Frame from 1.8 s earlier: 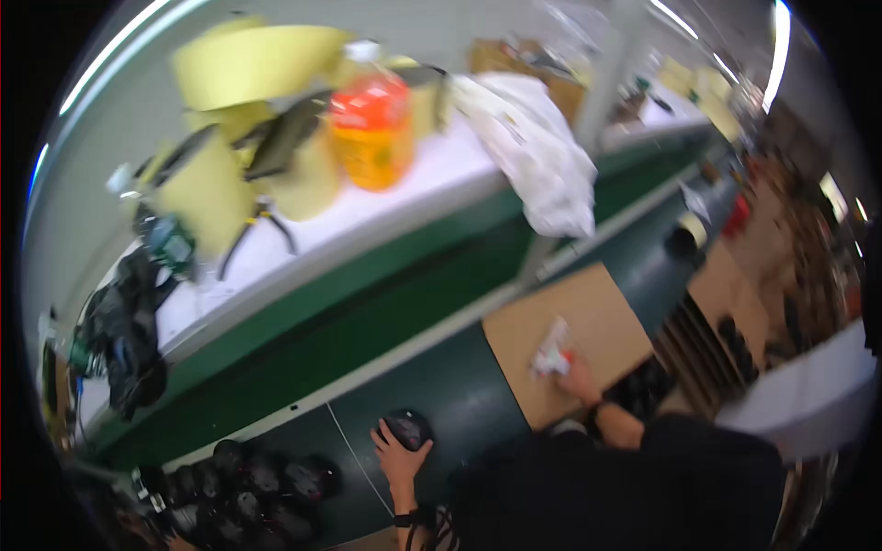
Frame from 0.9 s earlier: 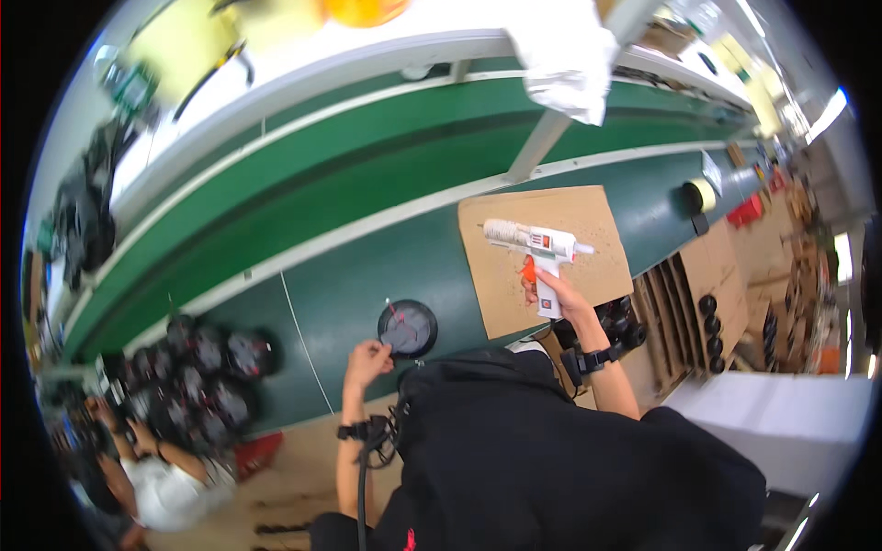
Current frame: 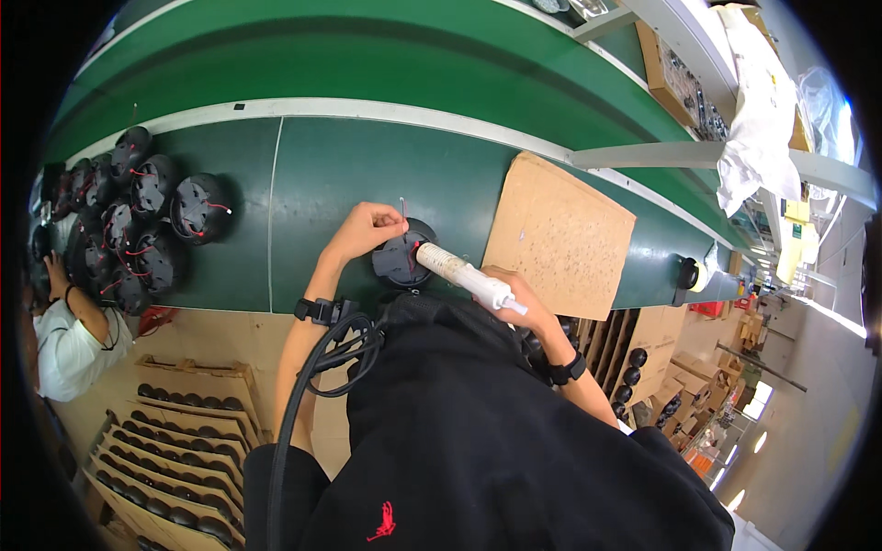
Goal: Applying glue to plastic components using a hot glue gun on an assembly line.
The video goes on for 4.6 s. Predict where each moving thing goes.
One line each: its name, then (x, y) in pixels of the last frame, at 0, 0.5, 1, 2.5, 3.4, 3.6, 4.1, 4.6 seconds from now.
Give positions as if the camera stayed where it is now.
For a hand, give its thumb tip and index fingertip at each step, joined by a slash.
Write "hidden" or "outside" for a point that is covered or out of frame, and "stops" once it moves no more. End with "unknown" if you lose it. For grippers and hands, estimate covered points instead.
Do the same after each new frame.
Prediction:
white hot glue gun: (471, 280) (453, 288) (445, 289) (447, 287) (447, 294) (458, 291) (462, 300) (461, 301)
left hand: (405, 229)/(402, 229) (407, 218)/(404, 221) (405, 218)/(403, 220) (379, 261)/(384, 256) (399, 244)/(389, 243) (392, 252)/(387, 248) (406, 241)/(402, 239) (406, 241)/(402, 239)
right hand: (478, 299)/(476, 283) (463, 302)/(460, 282) (459, 306)/(459, 290) (460, 301)/(464, 290) (464, 313)/(460, 292) (467, 312)/(468, 293) (477, 324)/(478, 306) (476, 321)/(480, 305)

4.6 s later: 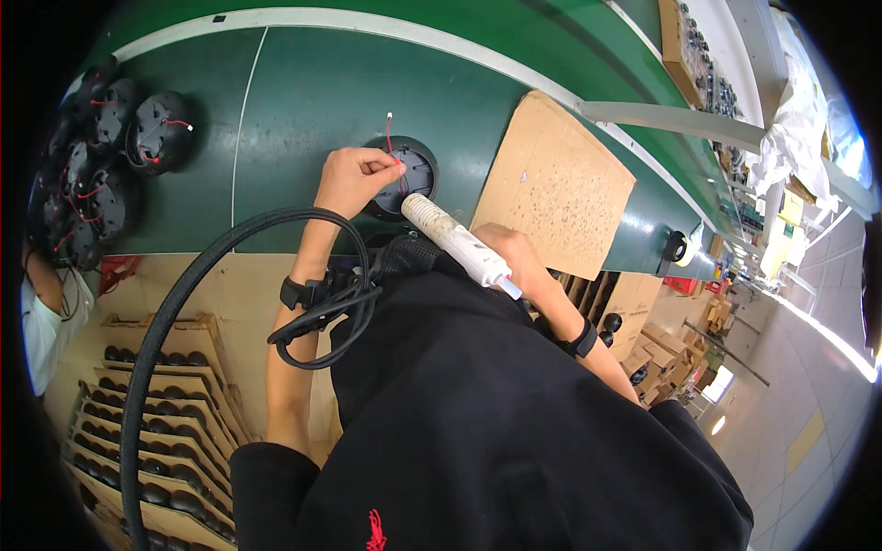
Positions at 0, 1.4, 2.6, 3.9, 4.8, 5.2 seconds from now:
white hot glue gun: (458, 242) (460, 242) (468, 229) (545, 189) (562, 201) (562, 201)
round black plastic housing with red wires: (401, 176) (397, 175) (398, 178) (338, 236) (322, 427) (233, 544)
left hand: (400, 169)/(394, 167) (388, 233)/(393, 225) (378, 192)/(378, 186) (360, 270)/(295, 225) (331, 416)/(324, 440) (233, 541)/outside
right hand: (474, 267)/(480, 249) (476, 265)/(486, 250) (480, 258)/(479, 246) (526, 216)/(550, 194) (406, 255)/(407, 254) (386, 229)/(383, 228)

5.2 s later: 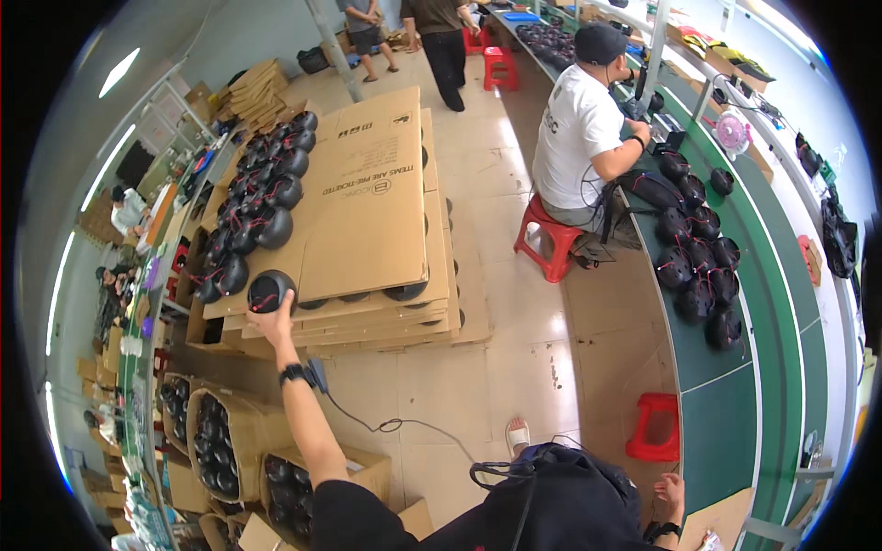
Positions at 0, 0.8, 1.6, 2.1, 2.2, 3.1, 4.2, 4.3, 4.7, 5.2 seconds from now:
left hand: (283, 298)/(243, 312) (431, 383)/(431, 375) (670, 442)/(655, 453) (691, 487)/(682, 491) (695, 484)/(683, 488) (709, 495)/(695, 497) (711, 492)/(713, 490) (711, 491)/(712, 489) (715, 494)/(717, 490) (714, 500)/(714, 497)
right hand: (662, 476)/(658, 475) (652, 476)/(648, 474) (692, 492)/(701, 458) (693, 511)/(706, 483) (698, 512)/(711, 484) (704, 515)/(720, 489) (726, 500)/(721, 485) (726, 501)/(720, 486) (726, 505)/(722, 489) (724, 513)/(721, 497)

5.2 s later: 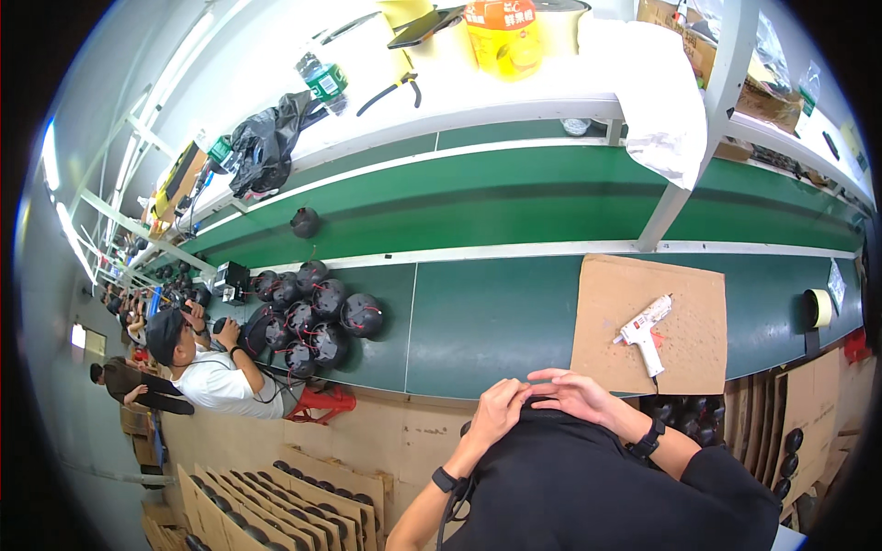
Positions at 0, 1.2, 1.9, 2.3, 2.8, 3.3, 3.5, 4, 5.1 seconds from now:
left hand: (528, 389)/(523, 389) (536, 382)/(544, 379) (526, 382)/(516, 389) (524, 386)/(515, 395) (517, 393)/(513, 391) (517, 399)/(515, 399) (518, 400)/(516, 400) (529, 397)/(537, 401) (527, 395)/(533, 404)
right hand: (554, 379)/(529, 378) (560, 392)/(542, 366) (546, 397)/(528, 369) (542, 402)/(524, 375) (536, 421)/(513, 402) (538, 417)/(514, 404) (539, 416)/(517, 403) (540, 415)/(521, 388) (544, 412)/(525, 391)

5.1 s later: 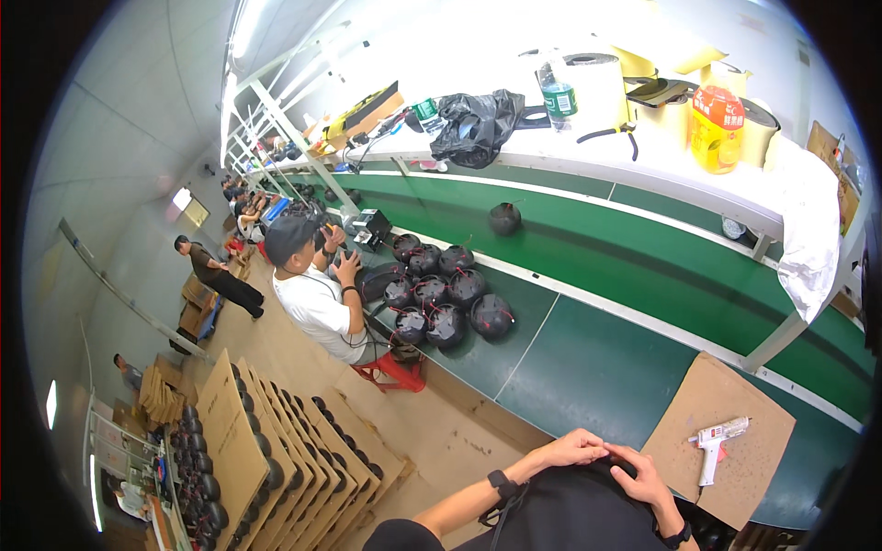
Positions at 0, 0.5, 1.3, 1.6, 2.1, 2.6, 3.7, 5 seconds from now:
left hand: (605, 450)/(603, 461) (580, 412)/(577, 422) (499, 442)/(505, 439) (496, 406)/(502, 400) (611, 443)/(592, 435) (614, 442)/(611, 434) (600, 440)/(579, 435) (613, 442)/(596, 438)
right hand: (613, 471)/(608, 446) (673, 465)/(662, 403) (692, 449)/(663, 400) (664, 436)/(629, 395) (670, 443)/(632, 403) (672, 458)/(636, 420) (611, 477)/(598, 436) (623, 455)/(610, 427)

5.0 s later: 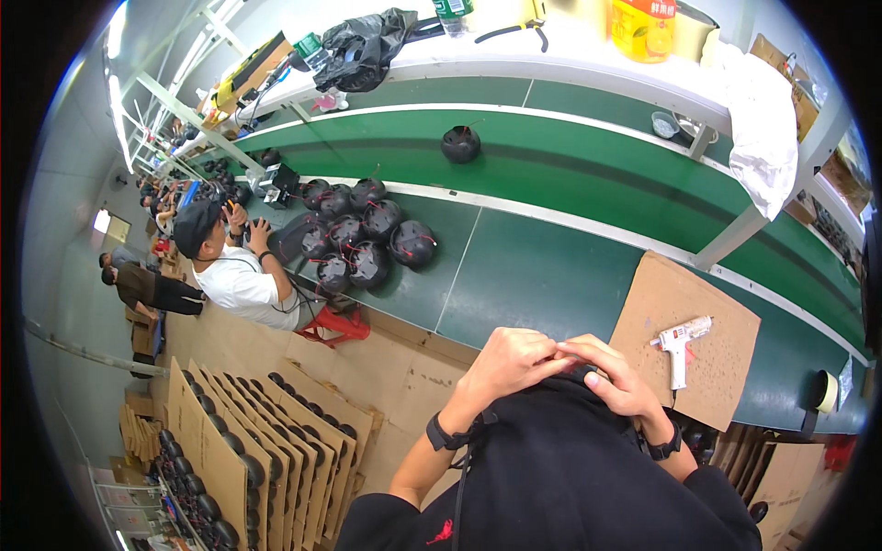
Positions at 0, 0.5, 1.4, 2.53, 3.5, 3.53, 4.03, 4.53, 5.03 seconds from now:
left hand: (570, 363)/(550, 359) (559, 349)/(550, 344) (555, 351)/(537, 352) (572, 365)/(562, 347) (571, 358)/(585, 332) (572, 357)/(584, 334) (579, 353)/(580, 356) (561, 309)/(561, 327) (513, 245)/(514, 253)
right hand: (585, 377)/(563, 346) (582, 361)/(563, 338) (573, 374)/(556, 344) (575, 384)/(555, 353) (580, 383)/(564, 356) (582, 380)/(566, 352) (592, 378)/(577, 349) (569, 390)/(555, 352) (679, 378)/(675, 380)

